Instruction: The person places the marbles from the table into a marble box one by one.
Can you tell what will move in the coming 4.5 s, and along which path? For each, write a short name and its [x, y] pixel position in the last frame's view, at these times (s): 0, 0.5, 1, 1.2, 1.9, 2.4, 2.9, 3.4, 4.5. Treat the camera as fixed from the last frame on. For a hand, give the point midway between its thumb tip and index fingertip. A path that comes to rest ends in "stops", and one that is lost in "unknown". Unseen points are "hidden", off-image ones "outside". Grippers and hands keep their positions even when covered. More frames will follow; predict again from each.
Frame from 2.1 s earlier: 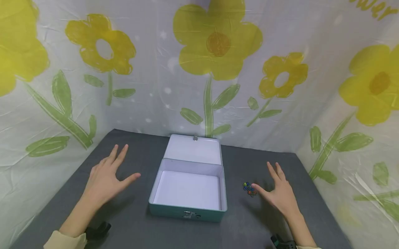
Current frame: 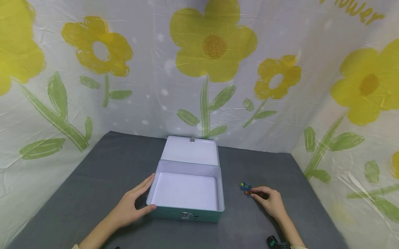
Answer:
red marble: [251, 192] [251, 191] [254, 188] [254, 183] [243, 174] [226, 171] [212, 167] [198, 168] [187, 179]
right hand: [247, 193] [248, 192] [251, 187] [251, 183] [241, 175] [223, 172] [210, 168] [196, 168] [183, 177]

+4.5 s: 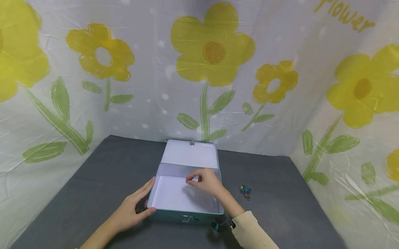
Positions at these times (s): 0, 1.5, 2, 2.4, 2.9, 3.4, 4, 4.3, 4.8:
blue marble: hidden hidden hidden [248, 193] [247, 193] [247, 191] [248, 189] [248, 187] [248, 183]
right hand: [183, 180] [220, 179] [244, 186] [245, 191] [244, 191] [243, 191] [244, 189] [245, 187] [244, 183]

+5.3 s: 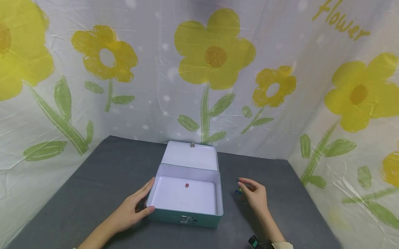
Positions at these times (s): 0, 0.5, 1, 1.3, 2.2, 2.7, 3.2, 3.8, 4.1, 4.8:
blue marble: [238, 181] [223, 175] [211, 168] [207, 166] [194, 172] [191, 178] [173, 185] stops
right hand: [235, 181] [220, 175] [210, 169] [204, 167] [189, 171] [186, 179] [188, 174] [195, 176] [205, 177] [241, 177]

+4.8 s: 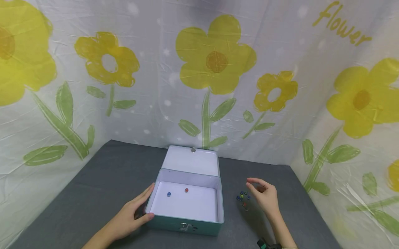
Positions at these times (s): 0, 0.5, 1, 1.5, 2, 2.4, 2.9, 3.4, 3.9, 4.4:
gray-green glass marble: [246, 209] [246, 209] [246, 209] [246, 209] [246, 208] [245, 208] [246, 206] [247, 203] [249, 198] [248, 192]
right hand: [242, 182] [246, 193] [245, 201] [243, 201] [243, 205] [242, 207] [242, 205] [243, 202] [245, 198] [244, 191]

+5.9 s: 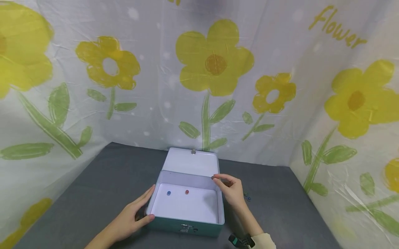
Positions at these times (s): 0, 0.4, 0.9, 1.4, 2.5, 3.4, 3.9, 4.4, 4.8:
gray-green glass marble: [213, 178] [205, 173] [196, 171] [189, 175] [174, 198] stops
right hand: [210, 177] [202, 173] [193, 172] [186, 176] [188, 178] [213, 184] [233, 189] [240, 197] [239, 201]

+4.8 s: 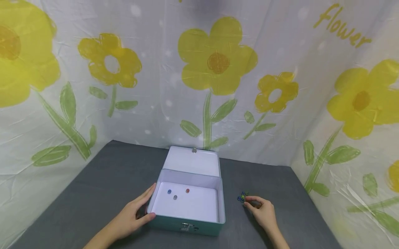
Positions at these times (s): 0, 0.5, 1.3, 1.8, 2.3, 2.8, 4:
red marble: [245, 204] [245, 204] [246, 198] [250, 190] [240, 184] [227, 178] [196, 168]
right hand: [240, 200] [241, 203] [242, 198] [246, 189] [238, 183] [224, 178] [193, 168]

